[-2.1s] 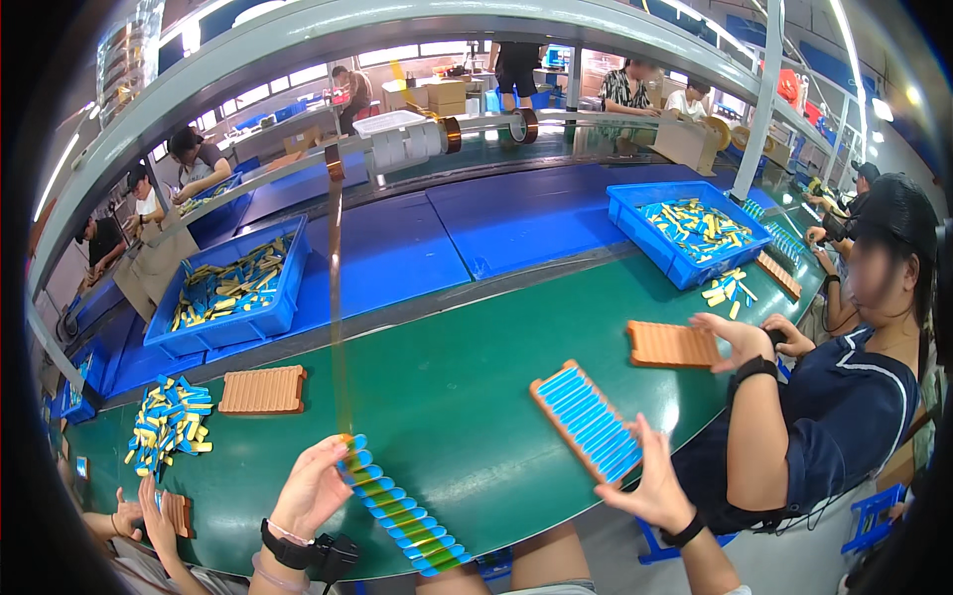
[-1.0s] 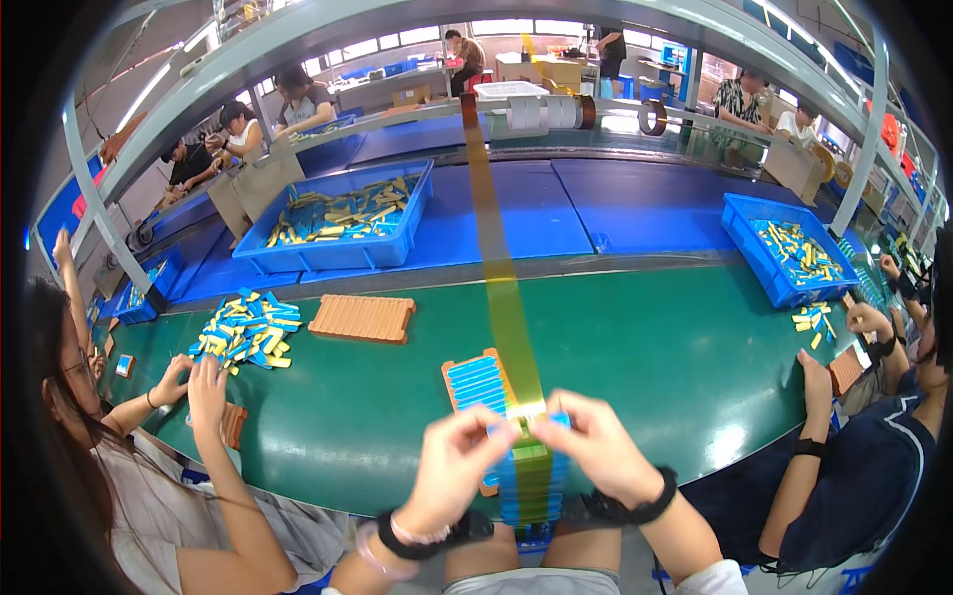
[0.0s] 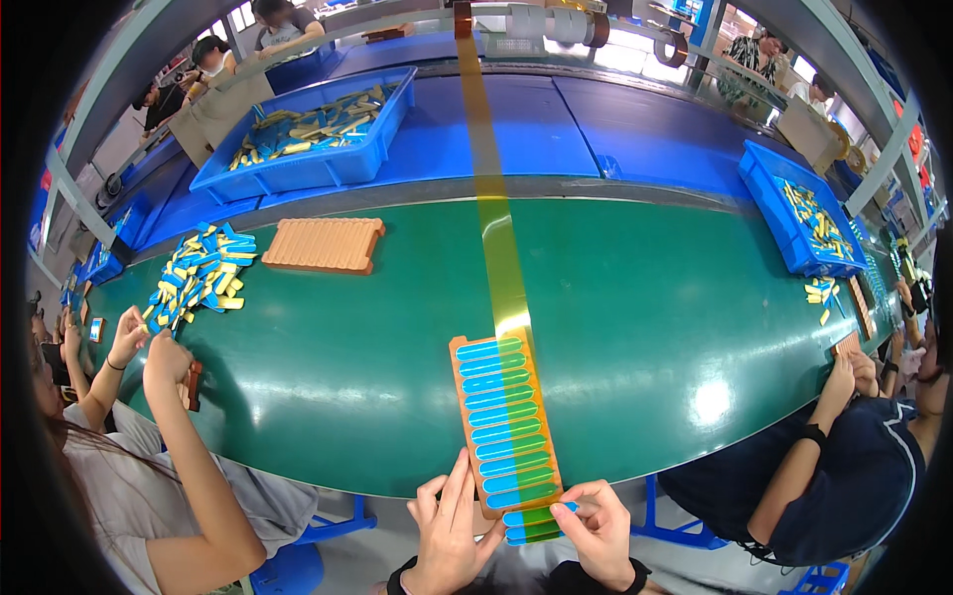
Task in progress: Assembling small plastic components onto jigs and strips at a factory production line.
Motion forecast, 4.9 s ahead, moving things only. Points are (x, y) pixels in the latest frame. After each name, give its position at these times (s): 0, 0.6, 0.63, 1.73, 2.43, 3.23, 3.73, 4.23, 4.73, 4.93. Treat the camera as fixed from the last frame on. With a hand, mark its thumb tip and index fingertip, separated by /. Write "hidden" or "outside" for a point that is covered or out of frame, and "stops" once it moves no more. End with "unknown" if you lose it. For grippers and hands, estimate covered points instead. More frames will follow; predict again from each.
amber tape strip with blue pieces: (529, 469) (530, 463) (531, 463) (527, 425) (523, 376) (526, 377) (505, 379) (457, 371) (467, 384) (484, 389)
orange grooved jig tray: (503, 422) (526, 414) (526, 414) (526, 414) (526, 414) (526, 414) (558, 427) (656, 295) (736, 229) (748, 227)
left hand: (497, 523)/(477, 464) (499, 518)/(489, 466) (497, 516)/(492, 470) (501, 523)/(507, 518) (509, 248)/(517, 258) (507, 265)/(494, 277) (457, 274)/(479, 260) (436, 316)/(450, 284) (455, 327)/(467, 303) (471, 326)/(484, 323)
right hand: (555, 512)/(568, 496) (559, 507)/(582, 494) (559, 507)/(582, 495) (537, 471)/(568, 450) (520, 460)/(557, 429) (558, 300)/(584, 288) (520, 378)/(537, 329) (592, 302)/(564, 271) (695, 249)/(683, 232) (691, 264)/(689, 232)

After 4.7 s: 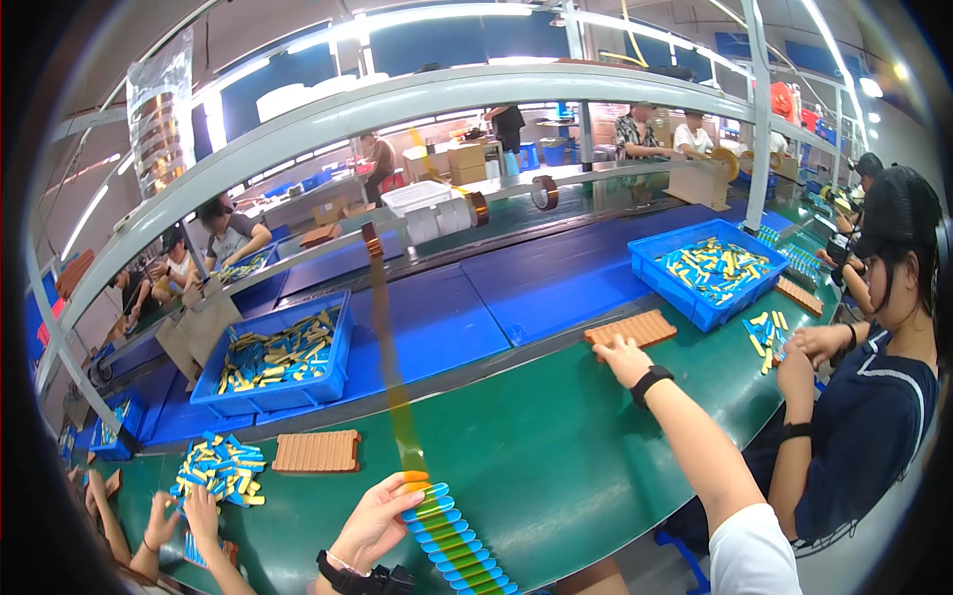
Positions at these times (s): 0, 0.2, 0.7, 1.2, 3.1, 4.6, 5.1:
amber tape strip with blue pieces: (442, 528) (456, 529) (458, 532) (499, 566) (509, 571) (519, 565) (525, 565)
orange grooved jig tray: (209, 552) (209, 552) (209, 552) (209, 552) (209, 552) (439, 549) (442, 550)
left hand: (421, 493)/(426, 476) (432, 490)/(443, 486) (433, 487)/(438, 489) (498, 572)/(500, 569) (509, 583)/(515, 582) outside/(445, 583) outside/(469, 593)
right hand: (611, 362)/(596, 354) (610, 377)/(599, 353) (441, 482)/(444, 492) (509, 565)/(511, 568) (534, 578)/(538, 578) (540, 590)/(544, 587) (547, 591)/(545, 588)

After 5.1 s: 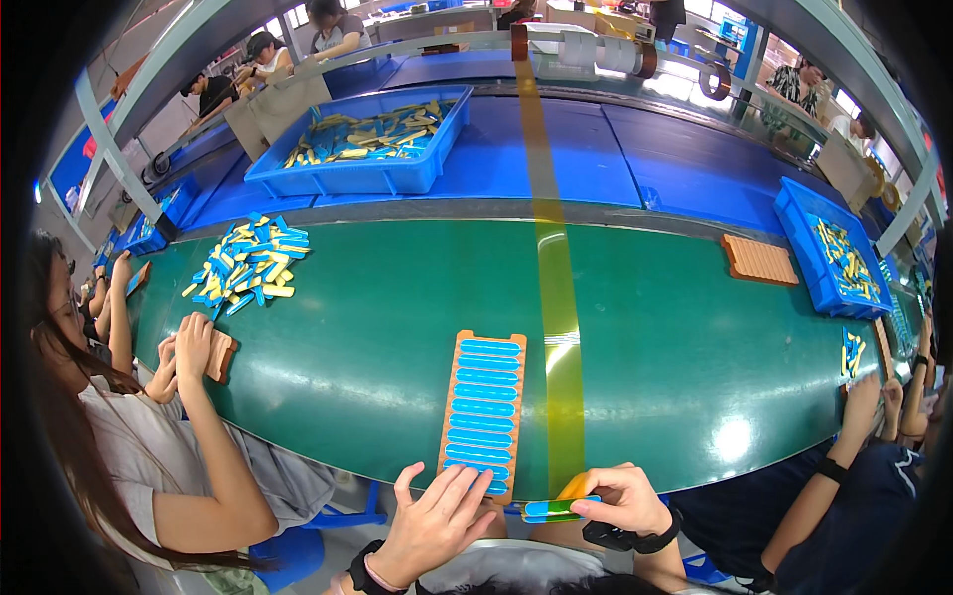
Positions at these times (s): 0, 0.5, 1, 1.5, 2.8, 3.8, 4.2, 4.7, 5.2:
amber tape strip with blue pieces: (564, 469) (565, 467) (556, 473) (550, 480) (547, 430) (542, 422) (545, 417) (548, 416) (540, 394)
orange grooved jig tray: (482, 415) (481, 414) (477, 416) (533, 437) (545, 430) stops
left hand: (487, 516)/(486, 478) (476, 512)/(486, 479) (463, 500)/(434, 443) (510, 528)/(495, 477) (505, 524)/(537, 506) (469, 491)/(508, 480) (459, 415)/(513, 381) (473, 396)/(519, 377) (538, 267)/(547, 276)
right hand: (572, 510)/(571, 506) (570, 508)/(571, 504) (559, 513)/(557, 507) (554, 537)/(564, 532) (611, 500)/(631, 492) (547, 491)/(574, 469) (543, 497)/(569, 476) (539, 502)/(566, 479) (528, 491)/(558, 469)

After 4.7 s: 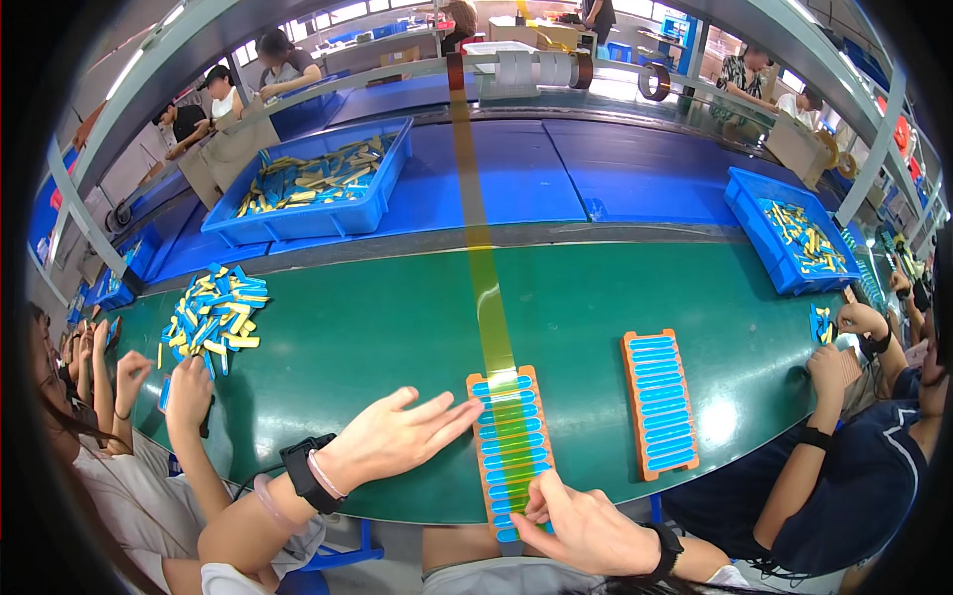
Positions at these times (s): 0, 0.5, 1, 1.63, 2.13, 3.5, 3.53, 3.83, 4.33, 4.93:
amber tape strip with blue pieces: (511, 439) (501, 419) (511, 448) (511, 434) (520, 412) (497, 446) (486, 446) (384, 439) (482, 435) (523, 516)
orange grooved jig tray: (660, 403) (660, 403) (660, 403) (660, 403) (660, 403) (622, 422) (610, 426) (497, 412) (472, 377) (472, 377)
left hand: (437, 428)/(478, 404) (484, 295)/(495, 301) (491, 304)/(501, 310) (489, 317)/(495, 326) (469, 272)/(436, 257) (480, 411)/(483, 409) (465, 412)/(473, 409) (354, 369)/(373, 379) (467, 383)/(467, 385) (494, 535)/(482, 504)
right hand: (515, 522)/(537, 497) (502, 513)/(528, 488) (478, 397)/(502, 381) (498, 353)/(518, 338) (561, 367)/(524, 371) (601, 505)/(674, 437) (590, 510)/(662, 443) (477, 501)/(541, 430) (485, 385)/(480, 386) (538, 545)/(537, 544)

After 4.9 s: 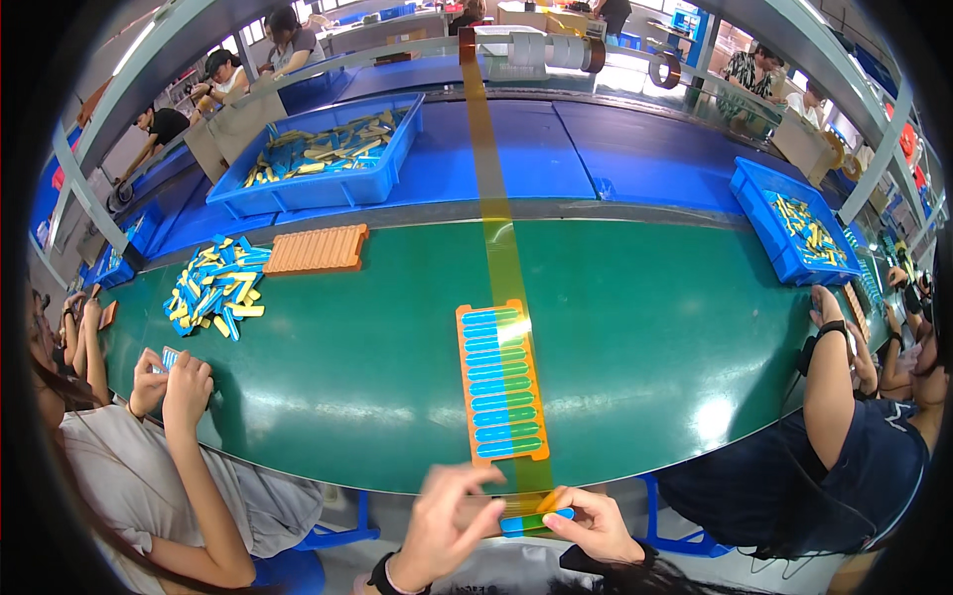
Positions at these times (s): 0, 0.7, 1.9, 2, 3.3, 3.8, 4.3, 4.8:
amber tape strip with blue pieces: (532, 491) (539, 473) (525, 431) (523, 430) (517, 400) (530, 403) (500, 391) (460, 397)
orange grooved jig tray: (500, 382) (521, 415) (518, 416) (518, 416) (518, 416) (518, 416) (548, 429) (626, 311)
left hand: (503, 509)/(491, 477) (509, 511)/(487, 466) (496, 519)/(496, 518) (496, 520)/(497, 518) (501, 265)/(511, 271) (504, 292)/(504, 286) (470, 282)/(496, 284) (445, 345)/(455, 309)
right hand: (546, 521)/(545, 520) (558, 501)/(575, 488) (552, 475)/(576, 451) (543, 473)/(569, 450) (506, 408)/(527, 376) (520, 309)/(541, 297) (541, 364)/(562, 324) (569, 341)/(544, 312)

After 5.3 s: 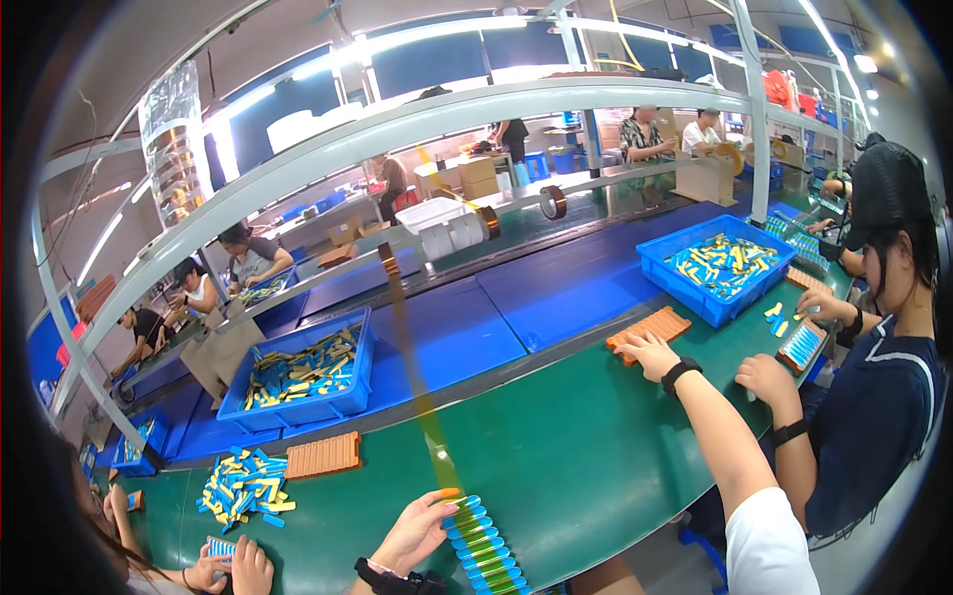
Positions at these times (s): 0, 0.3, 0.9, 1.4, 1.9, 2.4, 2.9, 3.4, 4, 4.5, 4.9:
amber tape strip with blue pieces: (474, 535) (477, 541) (473, 545) (485, 537) (486, 538) (495, 537) (544, 584) (535, 586) (550, 587) (536, 569) (532, 565)
orange grooved jig tray: (222, 552) (222, 552) (222, 552) (222, 552) (222, 552) (222, 552) (222, 552) (345, 530) (478, 542) (502, 537) (507, 538)
left hand: (451, 505)/(458, 491) (440, 506)/(450, 498) (455, 501)/(468, 493) (453, 502)/(465, 494) (462, 503)/(470, 507) (484, 528)/(486, 529) (382, 583)/(336, 573) (388, 575)/(312, 556) outside/(460, 578) outside/(490, 575) outside/(496, 586)
right hand: (646, 367)/(617, 353) (530, 479)/(504, 453) outside outside (497, 499)/(508, 498) (496, 522)/(498, 527) outside outside (564, 594)/(570, 581) (564, 591)/(576, 577) (565, 591)/(581, 576)

